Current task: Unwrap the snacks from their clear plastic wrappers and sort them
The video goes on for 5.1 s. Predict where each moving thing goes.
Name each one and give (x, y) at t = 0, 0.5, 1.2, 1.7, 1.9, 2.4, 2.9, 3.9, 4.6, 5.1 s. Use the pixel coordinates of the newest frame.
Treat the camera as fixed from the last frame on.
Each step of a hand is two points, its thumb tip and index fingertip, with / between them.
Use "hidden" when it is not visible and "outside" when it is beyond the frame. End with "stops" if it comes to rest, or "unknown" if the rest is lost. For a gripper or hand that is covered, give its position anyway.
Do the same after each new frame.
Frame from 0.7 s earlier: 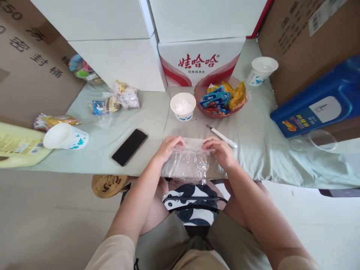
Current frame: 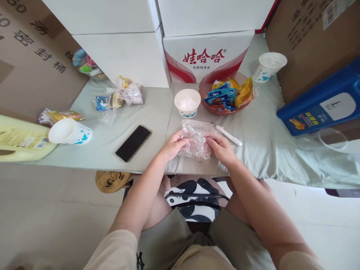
clear plastic wrapper: (197, 141) (199, 144) (197, 138) (169, 110) (193, 96) hidden hidden hidden hidden hidden
clear plastic wrapper: (132, 94) (132, 94) (132, 94) (132, 94) (132, 94) (132, 94) (130, 95) (196, 139) (196, 130) (190, 127)
reddish-brown snack packet: (132, 94) (132, 94) (132, 94) (132, 94) (132, 94) (131, 95) (130, 96) (195, 140) (194, 130) (187, 128)
white utility knife: (228, 135) (228, 135) (228, 135) (228, 135) (228, 135) (228, 135) (228, 135) (228, 135) (228, 135) (221, 129)
left hand: (193, 141)/(191, 136) (190, 143)/(186, 141) (199, 138)/(196, 137) (170, 114)/(168, 114) (187, 100)/(190, 98) (168, 78)/(172, 78) (121, 103)/(118, 87) (199, 136)/(191, 131) (198, 134)/(188, 120) (191, 135)/(184, 121)
right hand: (204, 138)/(203, 138) (214, 136)/(211, 141) (202, 141)/(198, 142) (201, 139)/(199, 143) (200, 137)/(198, 142) (200, 138)/(196, 141) (194, 141)/(192, 145) (203, 139)/(204, 127) (206, 132)/(208, 127) (225, 135)/(221, 133)

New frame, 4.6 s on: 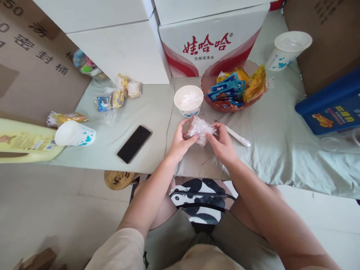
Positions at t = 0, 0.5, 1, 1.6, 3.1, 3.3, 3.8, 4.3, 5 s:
clear plastic wrapper: (198, 130) (192, 126) (178, 118) (196, 135) (197, 148) (196, 153) (189, 163) (193, 155) (201, 148)
reddish-brown snack packet: (196, 130) (188, 128) (177, 119) (196, 137) (198, 143) (198, 143) (197, 149) (215, 141) (209, 72)
white utility knife: (235, 135) (227, 129) (217, 131) (237, 130) stops
left hand: (199, 135)/(189, 120) (193, 135)/(185, 121) (183, 127)/(173, 113) (193, 137)/(190, 135) (183, 160)/(185, 155) (187, 169)/(187, 172) (185, 143)/(186, 144) (183, 135)/(180, 140) (181, 133)/(181, 137)
right hand: (208, 133)/(211, 126) (230, 135)/(226, 133) (222, 134)/(216, 133) (214, 141)/(209, 130) (218, 159)/(214, 156) (217, 155)/(215, 144) (204, 155)/(195, 142) (218, 151)/(213, 137) (216, 53)/(222, 61)

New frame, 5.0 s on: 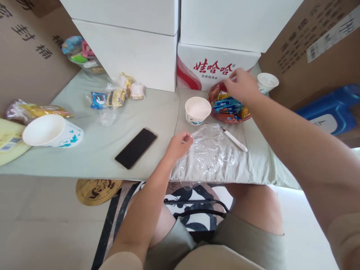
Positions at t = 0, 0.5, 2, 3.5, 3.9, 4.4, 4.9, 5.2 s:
clear plastic wrapper: (207, 154) (203, 156) (210, 150) (210, 172) (206, 156) (210, 150) (207, 155) (210, 158)
left hand: (193, 138)/(191, 142) (178, 135)/(180, 131) (186, 144)/(184, 149) (190, 140)/(187, 132) (204, 151)/(202, 149) (196, 145)/(193, 146) (191, 132)/(192, 147) (199, 138)/(195, 147)
right hand: (228, 77)/(229, 84) (220, 183)/(212, 166) (241, 151)/(237, 152) (212, 164)/(213, 165) (216, 152)/(211, 150) (226, 151)/(227, 155) (222, 153)/(223, 151) (226, 158)/(231, 167)

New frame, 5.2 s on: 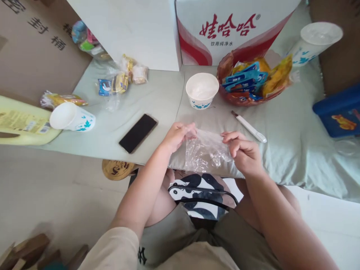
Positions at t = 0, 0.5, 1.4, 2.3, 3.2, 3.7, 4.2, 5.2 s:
clear plastic wrapper: (207, 149) (205, 143) (210, 137) (208, 136) hidden hidden hidden hidden
clear plastic wrapper: (119, 86) (119, 86) (119, 86) (119, 86) (119, 86) (119, 87) (119, 87) (131, 106)
yellow snack packets with dark stripe: (120, 83) (120, 83) (120, 83) (120, 83) (120, 83) (120, 84) (120, 85) (130, 106)
left hand: (196, 125)/(192, 136) (199, 137)/(197, 121) (194, 125)/(191, 130) (208, 129)/(205, 127) unknown
right hand: (227, 151)/(231, 161) (220, 139)/(221, 128) (236, 129)/(230, 135) (215, 137)/(211, 136) (217, 133)/(213, 137) (216, 137)/(212, 141) (210, 138)/(207, 142) (209, 141)/(207, 145)

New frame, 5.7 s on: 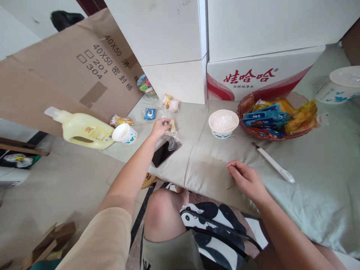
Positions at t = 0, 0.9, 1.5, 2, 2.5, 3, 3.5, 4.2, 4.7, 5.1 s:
clear plastic wrapper: (172, 133) (226, 153) (232, 164) (226, 151) (215, 142) (219, 143) (210, 137) (224, 156) (233, 159) (228, 166)
yellow snack packets with dark stripe: (170, 126) (225, 156) (232, 169) (226, 151) (214, 142) (217, 142) (208, 139) (230, 158) stops
white utility knife: (274, 164) (274, 164) (274, 164) (274, 164) (268, 156) (244, 154) (257, 153) (263, 157) stops
left hand: (172, 124)/(171, 121) (224, 159)/(226, 153) (235, 169)/(232, 146) (222, 149)/(219, 150) (216, 145)/(203, 137) (225, 150)/(213, 136) (212, 141)/(202, 135) (214, 149)/(209, 143) (212, 156)/(213, 152) (207, 146)/(205, 146)
right hand: (228, 167)/(226, 169) (234, 160)/(233, 165) (234, 164)/(233, 163) (231, 164)/(225, 162) (268, 161)/(274, 152) (250, 163)/(241, 164) (263, 160)/(259, 155) (243, 166)/(237, 157) (257, 173)/(250, 167) (252, 168)/(244, 168)

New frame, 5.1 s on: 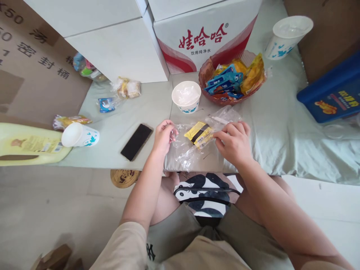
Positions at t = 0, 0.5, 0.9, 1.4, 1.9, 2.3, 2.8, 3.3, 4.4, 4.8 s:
clear plastic wrapper: (198, 140) (196, 147) (194, 150) (193, 142) (197, 141) (200, 138) (193, 142) (199, 143) (195, 143) (198, 139)
yellow snack packets with dark stripe: (199, 134) (197, 137) (202, 140) (231, 120) (223, 85) (219, 65) (224, 60) stops
left hand: (175, 126)/(173, 127) (182, 128)/(179, 127) (183, 127)/(180, 128) (171, 125)/(167, 127) (176, 122)/(173, 123) (178, 122)/(175, 123) (176, 122)/(175, 123) (190, 154)/(186, 139) (171, 133)/(167, 124) (173, 141)/(168, 125)
right hand: (218, 136)/(212, 138) (205, 144)/(198, 142) (202, 146)/(196, 133) (230, 117)/(232, 109) unknown

